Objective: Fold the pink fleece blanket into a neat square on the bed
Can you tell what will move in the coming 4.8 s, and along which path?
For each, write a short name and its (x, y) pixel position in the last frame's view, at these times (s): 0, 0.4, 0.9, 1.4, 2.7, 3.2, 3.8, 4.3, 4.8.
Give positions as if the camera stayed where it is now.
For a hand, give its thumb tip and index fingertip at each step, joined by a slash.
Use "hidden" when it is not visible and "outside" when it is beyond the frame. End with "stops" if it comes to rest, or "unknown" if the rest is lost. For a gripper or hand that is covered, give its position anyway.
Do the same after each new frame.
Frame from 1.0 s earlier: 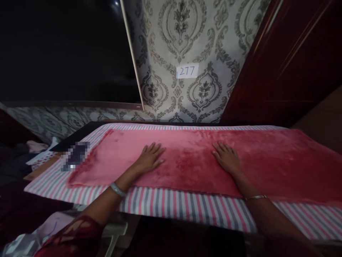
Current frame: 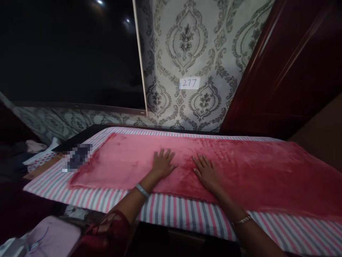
pink fleece blanket: (206, 170) (206, 170) (206, 170) (206, 170) (197, 168) (196, 170) (204, 166) stops
left hand: (177, 165)/(174, 154) (130, 154)/(126, 148) (132, 144)/(132, 139) (122, 141)/(120, 137) (91, 170)/(83, 174) (85, 170)/(76, 178) (87, 173)/(83, 177) (83, 176)/(81, 176) (82, 172)/(79, 176)
right hand: (195, 168)/(193, 158) (196, 167)/(193, 158) (181, 164)/(179, 155) (183, 164)/(180, 156) (181, 161)/(179, 154) (180, 161)/(178, 153) (178, 162)/(177, 156) (131, 189)/(127, 189) (135, 175)/(132, 179)

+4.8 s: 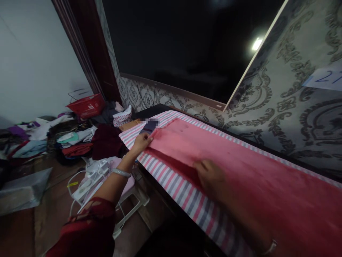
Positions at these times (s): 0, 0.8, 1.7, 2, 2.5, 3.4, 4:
pink fleece blanket: (275, 200) (279, 196) (246, 158) (242, 151) (244, 152) (292, 200) (278, 187)
left hand: (151, 139)/(149, 141) (151, 142)/(149, 141) (169, 156)/(166, 141) (169, 157)/(166, 141) (169, 158)/(167, 140) (173, 155)/(172, 143) (197, 187)/(202, 174)
right hand: (201, 168)/(194, 168) (193, 178)/(190, 179) (184, 122)/(183, 125) (180, 121)/(180, 123) (187, 119)/(187, 123) (218, 134)/(219, 136) (218, 131)/(218, 133)

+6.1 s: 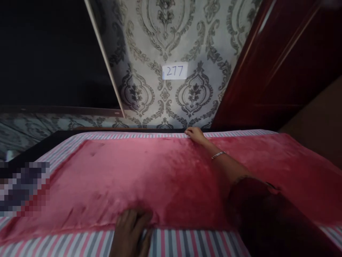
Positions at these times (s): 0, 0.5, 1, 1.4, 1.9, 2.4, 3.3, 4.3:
pink fleece blanket: (195, 178) (194, 180) (194, 184) (201, 175) (198, 179) (191, 169) (193, 157) (190, 168)
left hand: (149, 226)/(154, 215) (192, 223)/(198, 214) unknown
right hand: (186, 132)/(184, 134) (190, 140)/(188, 138) (202, 132)/(199, 134) (223, 139)/(220, 137) (212, 135)/(210, 136) (261, 132)/(255, 129) (262, 130)/(256, 130) (278, 139)/(278, 133)

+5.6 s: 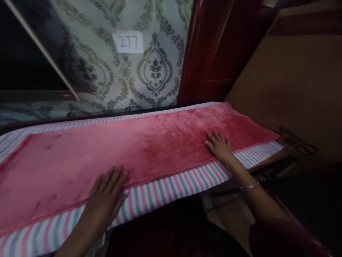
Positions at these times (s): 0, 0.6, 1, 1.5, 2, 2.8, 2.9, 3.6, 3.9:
pink fleece blanket: (155, 144) (155, 144) (155, 144) (160, 148) (157, 148) (174, 143) (175, 143) (184, 141) (185, 140)
left hand: (124, 194)/(129, 174) (87, 207)/(94, 189) (78, 216)/(91, 198) outside outside (132, 170)/(137, 162) (137, 174)/(143, 166) (150, 173)/(156, 163) (152, 173)/(157, 163)
right hand: (205, 140)/(205, 131) (174, 177)/(166, 163) (180, 179)/(168, 175) (129, 200)/(108, 193) (132, 204)/(110, 196) (131, 130)/(124, 138) (131, 131)/(125, 138) (144, 129)/(143, 123) (144, 129)/(144, 118)

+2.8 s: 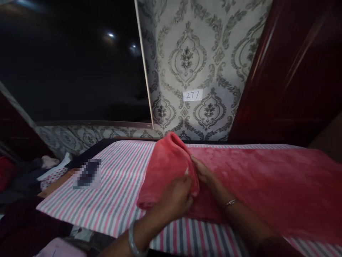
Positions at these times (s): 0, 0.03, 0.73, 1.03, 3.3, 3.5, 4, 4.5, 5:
pink fleece blanket: (227, 182) (229, 182) (242, 184) (243, 183) (183, 169) (181, 168) (186, 176) (197, 182) (194, 181)
left hand: (188, 191)/(193, 185) (191, 198)/(197, 191) (201, 204)/(208, 195) (203, 205)/(209, 197) (148, 193)/(144, 176) (112, 180)/(109, 167) (117, 185)/(118, 176) (154, 192)/(154, 179) (152, 192)/(157, 185)
right hand: (188, 155)/(181, 160) (188, 155)/(182, 161) (197, 157)/(195, 151) (196, 156)/(197, 146) unknown

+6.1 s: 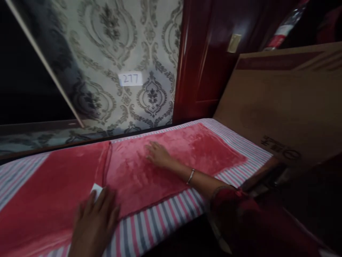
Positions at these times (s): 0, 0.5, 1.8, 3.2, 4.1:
pink fleece blanket: (136, 171) (139, 170) (157, 158) (157, 153) (163, 150)
left hand: (113, 206)/(116, 193) (154, 172)/(159, 165) (162, 140)/(158, 143) (148, 131)/(146, 135) (161, 130)/(158, 132)
right hand: (146, 156)/(146, 145) (230, 143)/(228, 143) (230, 143)/(229, 144) (201, 122)/(200, 123) (225, 145)/(228, 146)

